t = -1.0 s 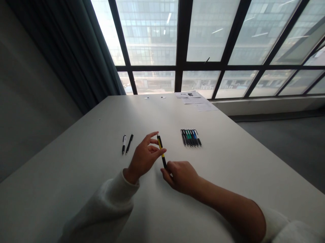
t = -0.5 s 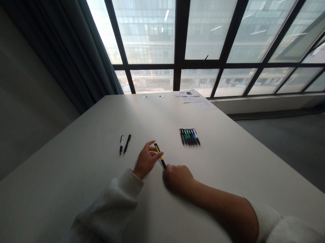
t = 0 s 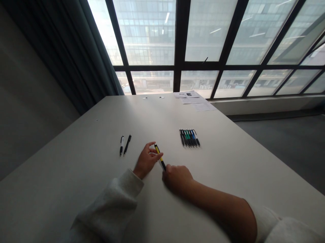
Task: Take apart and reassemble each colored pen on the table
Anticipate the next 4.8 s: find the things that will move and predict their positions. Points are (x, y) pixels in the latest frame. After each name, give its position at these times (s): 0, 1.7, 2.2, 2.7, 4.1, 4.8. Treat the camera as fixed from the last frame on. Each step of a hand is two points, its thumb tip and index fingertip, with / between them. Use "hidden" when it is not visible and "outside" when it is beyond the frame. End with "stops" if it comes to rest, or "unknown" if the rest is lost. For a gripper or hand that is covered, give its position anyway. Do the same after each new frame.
yellow and black pen: (160, 156) hidden hidden (179, 137) hidden (179, 135)
black pen: (127, 144) (127, 144) (127, 144) (127, 144) (158, 138) (167, 127)
left hand: (164, 152)/(156, 143) (164, 153)/(159, 149) (164, 153)/(159, 149) (164, 152)/(160, 151) (150, 141)/(148, 137) (128, 131)/(126, 128)

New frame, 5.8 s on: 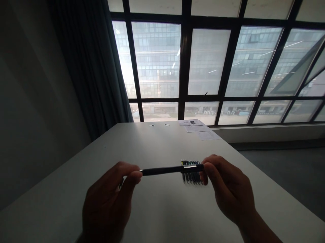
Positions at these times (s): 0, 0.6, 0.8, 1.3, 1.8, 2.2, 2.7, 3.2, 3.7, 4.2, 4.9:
black pen: (172, 169) (174, 172) (174, 173) (173, 175) (158, 183) (172, 183) (178, 184) (180, 182) (178, 181) (179, 182) (174, 187)
silver pen tip cone: hidden hidden hidden hidden (142, 162) (186, 170) (188, 179) (187, 177) (187, 176) (192, 176) (187, 181)
left hand: (139, 168)/(139, 180) (142, 169)/(142, 189) (142, 168)/(140, 192) (142, 168)/(141, 194) unknown
right hand: (206, 166)/(202, 176) (207, 166)/(204, 183) (208, 167)/(206, 188) (206, 170)/(205, 193) (165, 210)/(175, 215) (183, 188)/(185, 193) (189, 181)/(189, 192) (186, 175)/(194, 193) (188, 179)/(188, 180) (187, 183)/(183, 174) (187, 184)/(184, 185)

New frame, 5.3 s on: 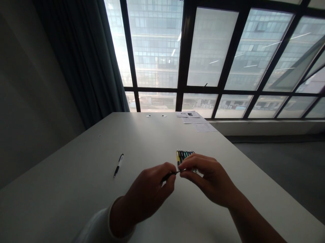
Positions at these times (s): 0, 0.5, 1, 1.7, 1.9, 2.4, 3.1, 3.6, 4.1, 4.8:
black pen: (167, 177) (161, 173) (159, 172) (164, 179) (165, 180) (164, 178) (164, 178) (165, 178) (167, 178) (165, 172)
silver pen tip cone: (182, 170) hidden hidden (187, 203) stops
small pen spring: hidden (171, 166) (170, 164) (178, 172) (183, 179) (193, 192) hidden hidden (189, 193) (189, 193)
thin pen ink refill: (177, 172) (172, 165) (171, 163) (177, 172) (177, 172) (175, 171) (175, 172) (176, 172) (179, 173) (200, 179)
left hand: (174, 177)/(176, 178) (171, 169)/(171, 172) (169, 168)/(168, 171) (175, 176)/(174, 181) (176, 176)/(175, 181) (174, 174)/(174, 179) (175, 174)/(173, 179) (175, 175)/(174, 180) (179, 176)/(176, 180) (174, 170)/(173, 172)
right hand: (182, 175)/(179, 172) (187, 195)/(185, 196) (190, 208)/(184, 204) (183, 173)/(182, 172) (182, 174)/(181, 172) (190, 186)/(195, 191) (187, 190)/(191, 193) (186, 189)/(190, 192) (182, 177)/(179, 170) (199, 167)/(201, 169)

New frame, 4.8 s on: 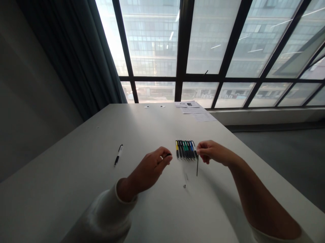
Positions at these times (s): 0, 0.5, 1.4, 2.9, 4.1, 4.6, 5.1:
black pen: (162, 158) (157, 176) (173, 191) (174, 188) (168, 171) (161, 170) (162, 172)
thin pen ink refill: (198, 164) (196, 181) (195, 180) (197, 178) (176, 150) hidden hidden
left hand: (172, 156)/(171, 158) (171, 156)/(166, 158) (175, 167)/(170, 173) (183, 191)/(171, 188) (166, 174)/(171, 176) (160, 171)/(165, 173) (160, 173)/(167, 175)
right hand: (197, 153)/(199, 155) (193, 172)/(196, 173) (193, 169)/(198, 172) (202, 187)/(202, 187) (171, 157)/(171, 158) (180, 165)/(183, 167) (186, 172)/(188, 174)

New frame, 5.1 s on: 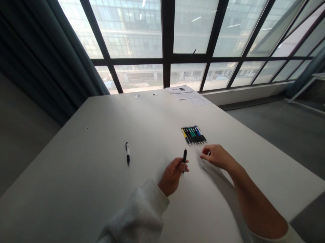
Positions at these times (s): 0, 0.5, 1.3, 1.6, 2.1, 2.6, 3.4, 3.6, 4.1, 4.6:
black pen: (184, 161) (188, 164) (192, 167) stops
silver pen tip cone: (203, 168) (203, 168) (203, 168) (203, 168) (201, 163) (198, 156) (201, 154) (201, 155) (200, 158) (200, 158)
left hand: (185, 163)/(188, 162) (190, 166)/(191, 166) (193, 171)/(195, 171) stops
right hand: (201, 156)/(203, 157) (201, 160)/(201, 162) (201, 153)/(199, 153) (199, 156)/(197, 155) (202, 174)/(198, 163) (200, 159)/(199, 153) (204, 157)/(202, 151) (203, 158)/(200, 150) (201, 162)/(198, 155) (198, 164)/(201, 157)

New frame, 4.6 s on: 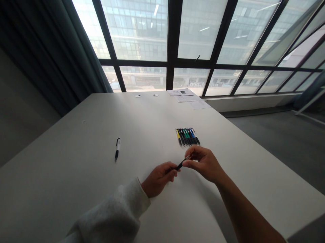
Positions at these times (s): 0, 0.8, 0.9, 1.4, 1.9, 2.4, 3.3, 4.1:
black pen: (178, 167) (178, 167) (178, 167) (175, 166) (167, 155) (163, 157) (167, 152) (175, 136)
left hand: (178, 171)/(179, 173) (178, 170)/(179, 173) (177, 170)/(179, 172) (178, 170)/(177, 169) (166, 155)/(160, 148) (164, 153)/(159, 139) (168, 141)/(165, 137) (171, 147)/(169, 149)
right hand: (183, 164)/(187, 158) (183, 165)/(185, 146) (184, 163)/(184, 144) (183, 159)/(182, 152) (178, 158)/(183, 160) (167, 175)/(173, 178) (169, 166)/(170, 168) (178, 147)/(176, 149)

